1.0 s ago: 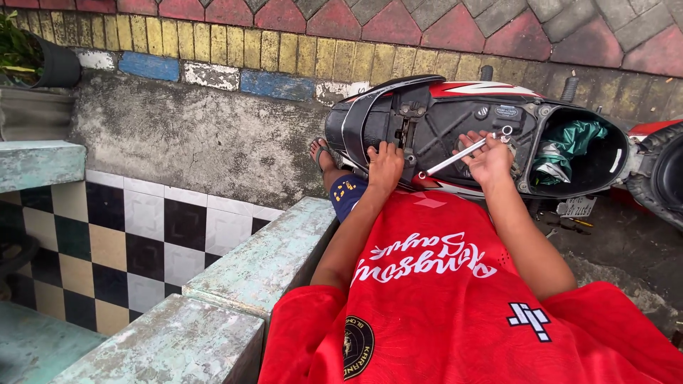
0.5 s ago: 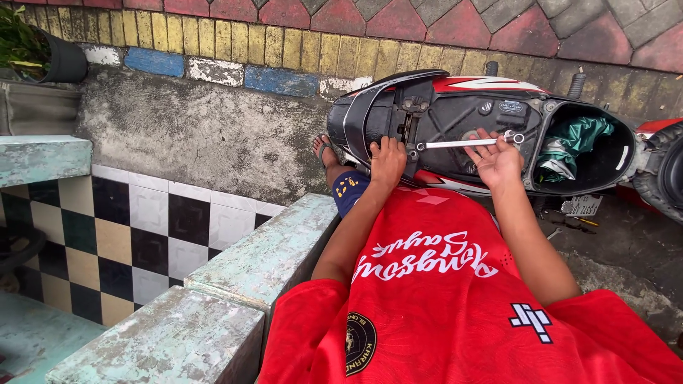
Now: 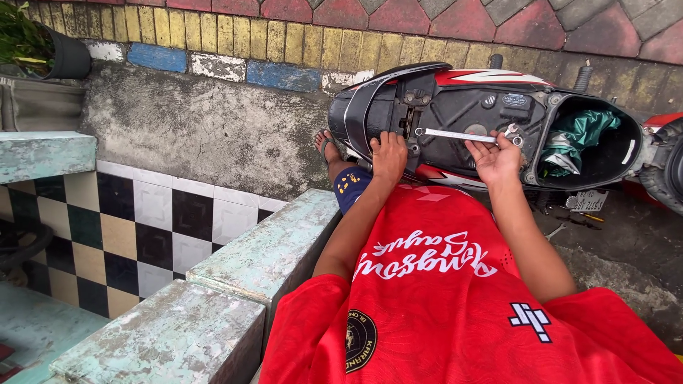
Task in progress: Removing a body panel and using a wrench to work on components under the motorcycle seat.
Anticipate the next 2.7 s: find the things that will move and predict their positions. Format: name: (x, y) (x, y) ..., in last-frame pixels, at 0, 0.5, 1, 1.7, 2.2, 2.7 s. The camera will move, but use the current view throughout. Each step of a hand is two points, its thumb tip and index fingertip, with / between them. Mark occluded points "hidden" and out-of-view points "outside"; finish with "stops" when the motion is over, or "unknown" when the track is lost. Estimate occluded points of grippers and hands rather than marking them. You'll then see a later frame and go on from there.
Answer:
long silver ring wrench: (465, 137) (450, 152) (442, 155) stops
left hand: (396, 143)/(396, 148) (394, 165)/(393, 151) (398, 162)/(395, 144) stops
right hand: (502, 134)/(492, 134) (480, 151)/(474, 150) (471, 155)/(467, 152) (471, 156)/(467, 152) (467, 160)/(465, 154) (463, 168)/(459, 162)

